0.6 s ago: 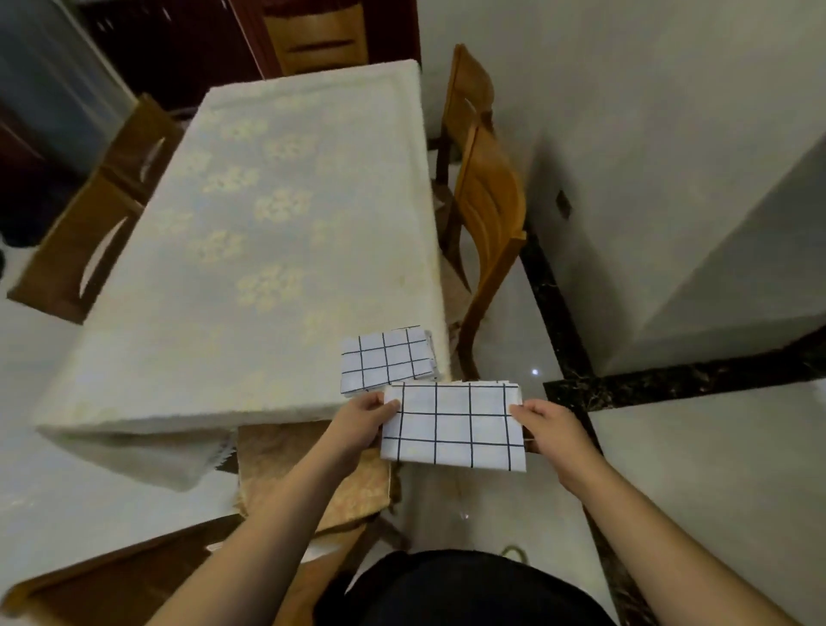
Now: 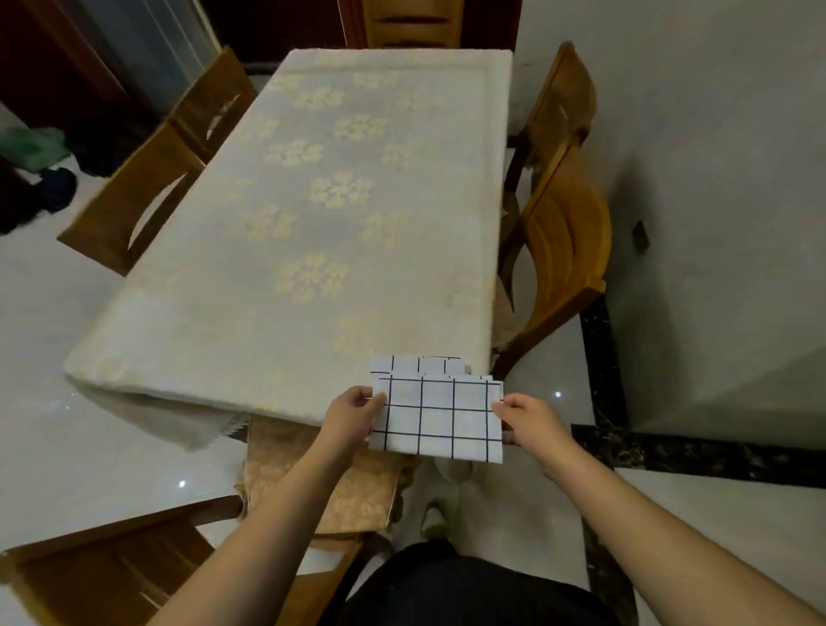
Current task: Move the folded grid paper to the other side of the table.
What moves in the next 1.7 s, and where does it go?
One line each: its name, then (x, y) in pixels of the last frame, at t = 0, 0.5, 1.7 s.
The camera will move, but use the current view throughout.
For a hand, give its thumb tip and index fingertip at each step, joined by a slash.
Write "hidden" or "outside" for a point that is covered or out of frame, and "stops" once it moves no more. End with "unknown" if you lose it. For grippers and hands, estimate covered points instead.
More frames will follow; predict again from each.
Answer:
folded white grid paper: (436, 417) (416, 387) (418, 389)
left hand: (384, 392)/(383, 400) (365, 365)/(364, 373) (406, 399)/(405, 369)
right hand: (494, 403)/(488, 408) (466, 376)/(465, 373) (419, 398)/(433, 378)

